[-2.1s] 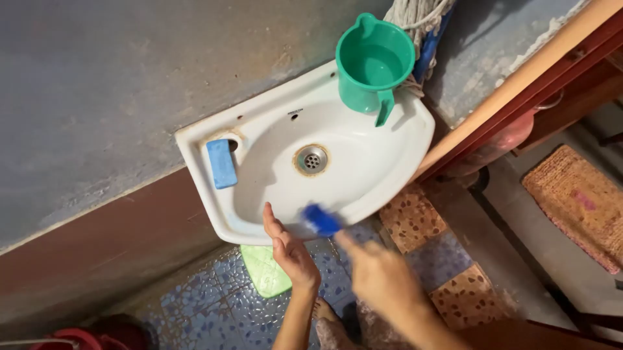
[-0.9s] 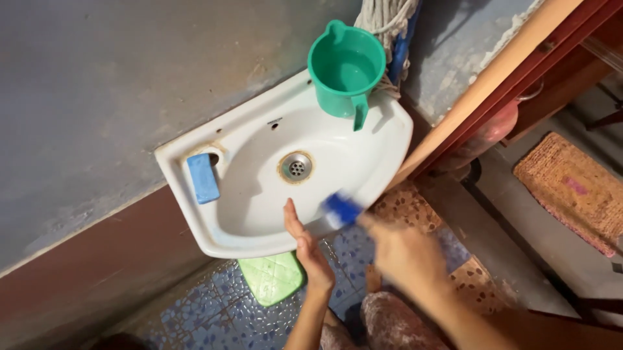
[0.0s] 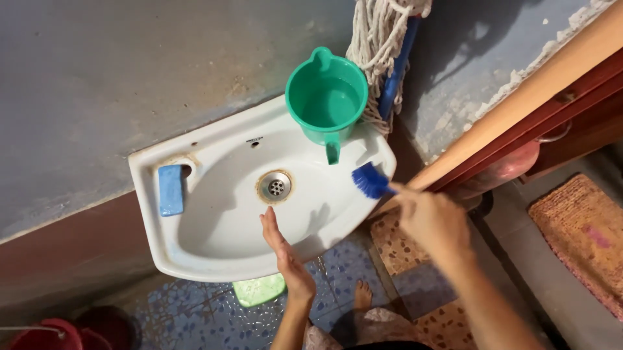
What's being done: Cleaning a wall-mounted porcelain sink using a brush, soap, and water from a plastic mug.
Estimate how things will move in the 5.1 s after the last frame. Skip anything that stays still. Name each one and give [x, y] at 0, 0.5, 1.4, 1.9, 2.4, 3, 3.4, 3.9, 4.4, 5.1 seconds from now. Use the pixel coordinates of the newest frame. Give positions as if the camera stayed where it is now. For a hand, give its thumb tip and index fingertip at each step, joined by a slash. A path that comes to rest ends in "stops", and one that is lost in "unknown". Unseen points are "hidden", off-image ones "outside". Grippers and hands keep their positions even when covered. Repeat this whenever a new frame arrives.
green plastic mug: [326, 99] [326, 99] [311, 149] [289, 156] [210, 226] [118, 282] [68, 286] [55, 280] [65, 284] [127, 247]
blue scrub brush: [384, 187] [389, 168] [380, 140] [362, 175] [320, 197] [242, 217] [223, 215] [168, 187] [175, 169] [224, 172]
left hand: [282, 246]/[268, 209] [297, 208]/[305, 191] [314, 173]/[319, 171] [263, 180]/[269, 181] [189, 258]/[190, 263] [123, 322]/[126, 325] [97, 320]/[87, 336] [95, 315]/[91, 328] [103, 325]/[99, 335] [144, 283]/[133, 310]
right hand: [407, 203]/[394, 188] [407, 191]/[396, 170] [396, 162]/[383, 143] [376, 183]/[364, 171] [331, 203]/[325, 205] [266, 218]/[253, 218] [240, 223]/[233, 216] [194, 197]/[173, 188] [201, 181]/[184, 168] [248, 186]/[226, 175]

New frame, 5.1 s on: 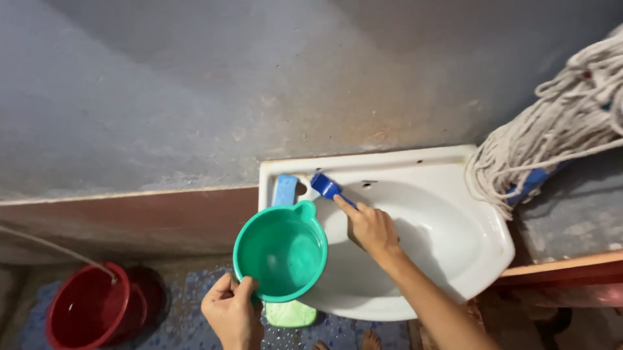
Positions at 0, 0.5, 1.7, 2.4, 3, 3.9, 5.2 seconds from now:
green plastic mug: [280, 252] [267, 258] [299, 236] [297, 228] [326, 218] [355, 208] [339, 207]
blue scrub brush: [336, 193] [336, 195] [361, 195] [416, 199] [405, 185] [458, 184] [425, 218]
left hand: [251, 277]/[239, 300] [237, 282]/[227, 306] [271, 257]/[261, 231] [273, 251]/[258, 226] [300, 238]/[285, 213] [330, 224]/[318, 198] [316, 224]/[302, 199]
right hand: [353, 215]/[337, 197] [348, 204]/[340, 187] [357, 208]/[356, 209] [423, 213]/[417, 199] [408, 196]/[405, 186] [460, 193]/[461, 195] [432, 232]/[431, 220]

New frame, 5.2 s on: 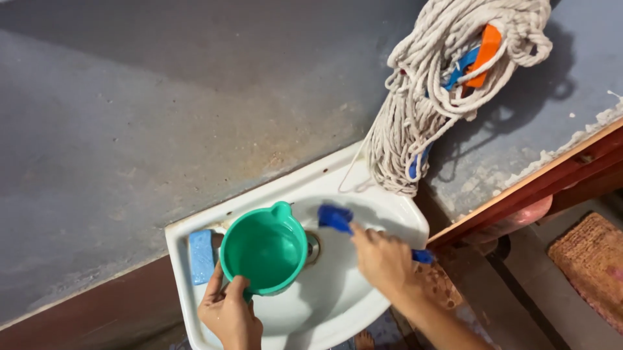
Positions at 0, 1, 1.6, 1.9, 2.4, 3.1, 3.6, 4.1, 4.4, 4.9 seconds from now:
green plastic mug: [265, 250] [251, 257] [245, 256] [248, 255] [252, 249] [262, 245] [257, 247] [241, 266] [232, 276] [191, 285]
blue scrub brush: [349, 226] [307, 203] [321, 173] [278, 189] [289, 189] [298, 190] [300, 187] [297, 187] [258, 197] [243, 205]
left hand: [245, 278]/[225, 258] [232, 287]/[209, 271] [228, 287]/[205, 274] [232, 285]/[210, 268] [236, 278]/[214, 263] [246, 269]/[226, 254] [242, 276]/[221, 259] [228, 303]/[208, 287] [221, 314]/[198, 300] [181, 333]/[153, 317]
right hand: [359, 237]/[356, 224] [318, 210]/[311, 209] [327, 179]/[317, 174] [289, 191]/[282, 186] [296, 191]/[287, 185] [309, 191]/[299, 183] [306, 191]/[299, 182] [304, 191]/[292, 186] [267, 195]/[256, 191] [249, 205]/[238, 201]

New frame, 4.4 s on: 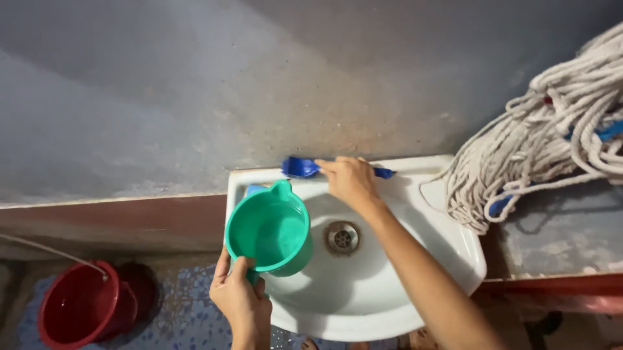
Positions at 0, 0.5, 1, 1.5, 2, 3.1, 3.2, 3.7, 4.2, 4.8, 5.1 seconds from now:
green plastic mug: [269, 230] [233, 223] [188, 211] [180, 243] [180, 268] [187, 314] [192, 316] [191, 320] [188, 316] [190, 303] [222, 285]
blue scrub brush: [317, 168] [301, 170] [289, 176] [246, 189] [244, 225] [240, 259] [240, 233] [241, 217] [269, 204] [309, 195] [324, 207]
left hand: [248, 259]/[233, 238] [212, 260]/[194, 235] [161, 241]/[149, 217] [157, 271]/[145, 252] [160, 298]/[145, 282] [173, 349]/[151, 337] outside/[156, 340] outside/[157, 343] outside/[150, 338] [169, 347]/[148, 321] [196, 323]/[180, 297]
right hand: [326, 170]/[318, 163] [306, 173]/[298, 165] [293, 178]/[286, 170] [258, 187]/[247, 180] [257, 227]/[244, 219] [249, 257]/[239, 251] [251, 233]/[239, 228] [246, 224]/[237, 216] [280, 212]/[272, 202] [315, 207]/[308, 197] [328, 216]/[327, 211]

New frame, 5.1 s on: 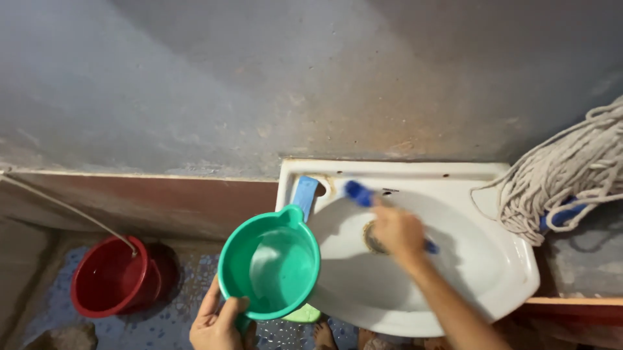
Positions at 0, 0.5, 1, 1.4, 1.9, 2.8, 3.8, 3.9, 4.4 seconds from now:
green plastic mug: [270, 264] [298, 257] [321, 249] [337, 234] [353, 239] [370, 223] [360, 220] [365, 221] [392, 235]
blue scrub brush: [371, 201] [363, 192] [400, 190] [407, 197] [502, 197] [502, 187] [498, 196] [476, 214] [442, 193]
left hand: [244, 298]/[229, 271] [269, 283]/[258, 256] [292, 271]/[281, 243] [312, 254]/[299, 229] [325, 254]/[320, 229] [343, 232]/[337, 208] [333, 234]/[330, 206] [338, 233]/[333, 206] [365, 235]/[356, 214]
right hand: [374, 210]/[373, 205] [374, 202]/[366, 190] [408, 196]/[398, 185] [418, 205]/[412, 198] [501, 202]/[495, 216] [501, 194]/[496, 205] [497, 208]/[502, 196] [478, 228]/[485, 213] [445, 211]/[435, 191]

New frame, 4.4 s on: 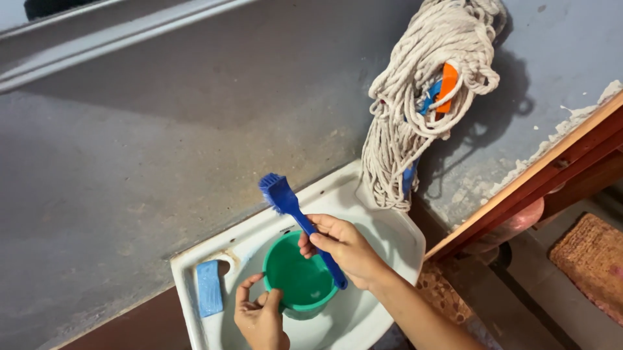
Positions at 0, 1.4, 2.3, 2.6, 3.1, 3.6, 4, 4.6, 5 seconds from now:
green plastic mug: [301, 274] [313, 260] [433, 297] [490, 276] [538, 267] [567, 234] [584, 224] [523, 275] [413, 342]
blue scrub brush: [302, 224] [300, 239] [424, 267] [483, 250] [522, 246] [550, 216] [568, 206] [499, 253] [387, 314]
white string mop with blue handle: [428, 92] [488, 81] outside outside outside [542, 63] [494, 239] stops
left hand: [279, 290]/[262, 277] [290, 282]/[266, 275] [400, 311]/[376, 294] [462, 286]/[443, 272] [516, 284]/[498, 278] [549, 253]/[536, 253] [565, 245]/[551, 246] [512, 308]/[499, 320] outside
right hand: [311, 237]/[298, 224] [426, 133]/[441, 123] [555, 246]/[595, 225] [608, 232]/outside outside [573, 123]/[607, 98] [617, 162]/[611, 141] [585, 242]/[566, 227] [419, 337]/[419, 311]

